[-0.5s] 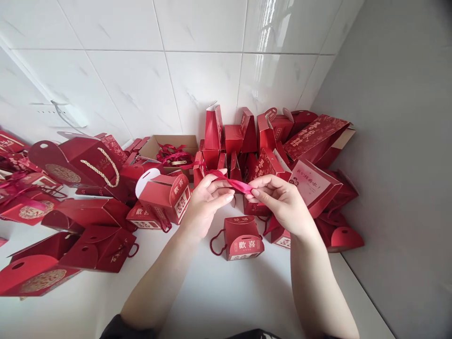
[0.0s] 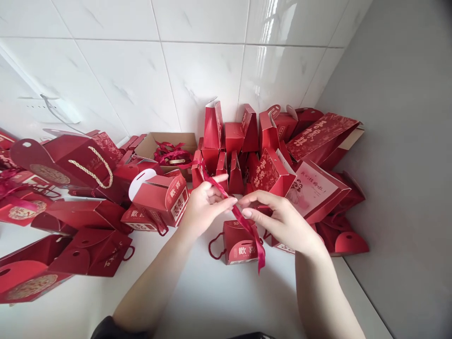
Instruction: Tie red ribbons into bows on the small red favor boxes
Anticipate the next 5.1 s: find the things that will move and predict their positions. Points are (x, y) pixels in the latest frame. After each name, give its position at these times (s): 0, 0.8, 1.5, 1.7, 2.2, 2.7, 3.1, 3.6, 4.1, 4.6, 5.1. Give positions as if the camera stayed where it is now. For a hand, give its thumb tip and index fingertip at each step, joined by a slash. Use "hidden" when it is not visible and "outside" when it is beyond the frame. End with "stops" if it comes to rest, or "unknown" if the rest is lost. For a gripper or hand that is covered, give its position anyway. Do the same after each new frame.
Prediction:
red satin ribbon: (239, 214) (234, 197) (220, 220) (224, 218) (202, 221) (209, 240) (212, 190) (221, 198) (236, 194) (216, 212) (231, 209)
left hand: (233, 197)/(228, 180) (238, 205)/(235, 211) (233, 198)/(221, 215) (234, 197)/(225, 212) (224, 188)/(220, 204) (232, 194)/(226, 211) (212, 186)/(218, 195) (232, 203)/(229, 185) (234, 203)/(229, 217) (224, 205)/(212, 221) (227, 210)/(227, 212)
right hand: (245, 210)/(240, 205) (240, 187)/(238, 198) (233, 202)/(228, 202) (235, 201)/(231, 197) (230, 208)/(225, 211) (231, 203)/(222, 204) (230, 203)/(228, 212) (227, 201)/(223, 203) (236, 194)/(241, 184) (244, 188)/(238, 189) (237, 208)/(234, 211)

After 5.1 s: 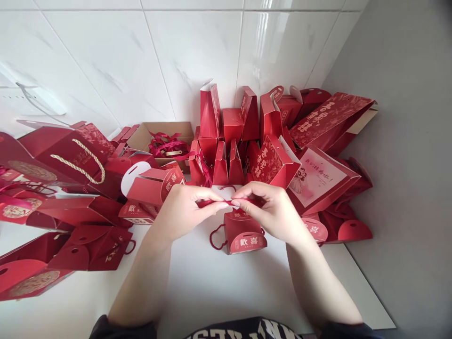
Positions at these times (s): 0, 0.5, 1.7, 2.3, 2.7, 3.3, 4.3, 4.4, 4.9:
small red favor box with cord handles: (244, 233) (244, 233) (240, 223) (229, 231) (230, 226) (227, 228) (228, 227) (227, 223) (226, 221)
red satin ribbon: (230, 202) (260, 264) (264, 233) (246, 229) (249, 224) (255, 231) (266, 260) (264, 255) (257, 256)
left hand: (226, 204)/(226, 205) (217, 190)/(227, 190) (229, 203)/(218, 217) (220, 214)/(217, 200) (215, 212)/(217, 204) (211, 213)/(220, 208) (221, 211)/(222, 203) (217, 209)/(218, 203) (213, 221)/(221, 201)

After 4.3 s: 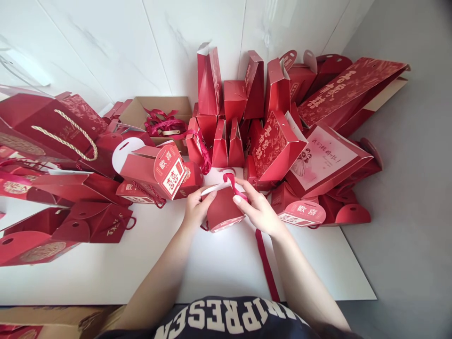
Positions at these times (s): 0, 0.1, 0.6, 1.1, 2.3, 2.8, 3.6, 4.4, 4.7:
small red favor box with cord handles: (223, 207) (223, 203) (222, 201) (225, 201) (225, 197) (226, 199) stops
red satin ribbon: (259, 238) (257, 234) (251, 234) (252, 232) (244, 233) (253, 228) (256, 218) stops
left hand: (217, 191)/(218, 184) (213, 190)/(214, 184) (208, 201)/(217, 182) (231, 209)/(226, 186) (237, 208)/(239, 214) (213, 196)/(218, 191) (223, 198)/(225, 184) stops
right hand: (233, 198)/(228, 181) (235, 205)/(233, 185) (230, 201)/(234, 189) (238, 197)/(240, 186) (240, 215)/(234, 216) (246, 190)/(257, 204) (239, 186)/(249, 199) (240, 187)/(249, 200) (240, 189)/(250, 202)

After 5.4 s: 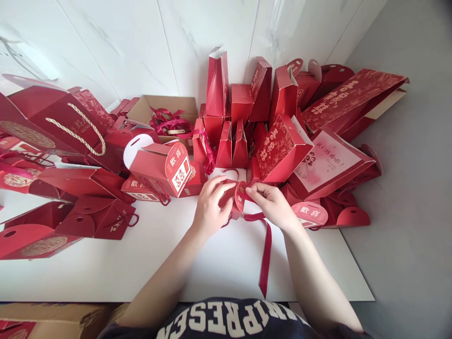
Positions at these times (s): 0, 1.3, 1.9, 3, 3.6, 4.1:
red satin ribbon: (263, 218) (254, 219) (254, 219) (242, 217) (243, 214) (264, 222)
left hand: (230, 197)/(236, 185) (215, 193)/(218, 196) (215, 187)/(218, 190) (232, 201)/(230, 188) (231, 202)/(231, 189) (230, 198)/(236, 186)
right hand: (247, 188)/(254, 201) (224, 187)/(226, 194) (221, 186)/(222, 189) (218, 154)/(220, 158) (269, 167)/(264, 171) (334, 234)/(312, 234)

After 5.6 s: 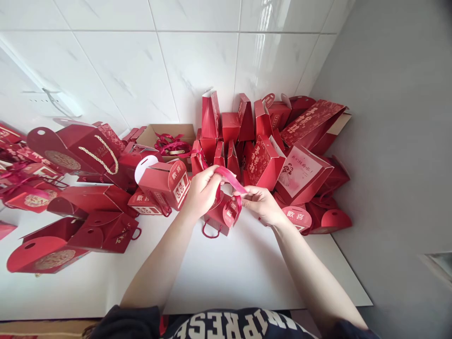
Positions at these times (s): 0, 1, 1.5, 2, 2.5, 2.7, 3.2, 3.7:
red satin ribbon: (230, 179) (233, 165) (234, 167) (233, 170) (235, 174) (234, 175) (234, 176) (235, 171)
left hand: (223, 170)/(234, 173) (233, 148)/(236, 165) (238, 156)/(250, 165) (221, 187)/(236, 177) (232, 202)/(238, 198) (232, 205)/(239, 199) (238, 210)/(237, 204) (236, 210)/(234, 198)
right hand: (239, 200)/(234, 194) (240, 149)/(241, 156) (235, 146)/(239, 149) (234, 147)/(242, 148) (237, 150)/(243, 150) (234, 151)/(240, 151) (233, 152)/(240, 152) (236, 147)/(243, 149)

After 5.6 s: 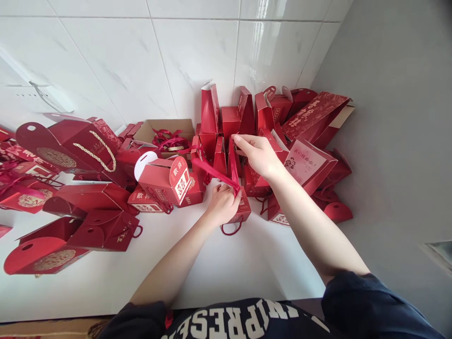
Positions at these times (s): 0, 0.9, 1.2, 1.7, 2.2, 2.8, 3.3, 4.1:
red satin ribbon: (227, 177) (234, 192) (235, 211) (233, 204) (229, 198) (225, 194) (228, 207) (224, 211)
left hand: (240, 191)/(240, 200) (228, 190)/(234, 201) (228, 188)/(233, 199) (229, 191)/(233, 200) (230, 190)/(236, 199) (229, 191)/(236, 197) (229, 205)/(230, 205) (229, 201)/(231, 201)
right hand: (233, 135)/(228, 141) (286, 167)/(289, 165) (259, 241)/(257, 239) (242, 216)/(240, 212) (236, 199)/(231, 199) (234, 210)/(232, 215) (239, 202)/(232, 200) (234, 202)/(229, 203)

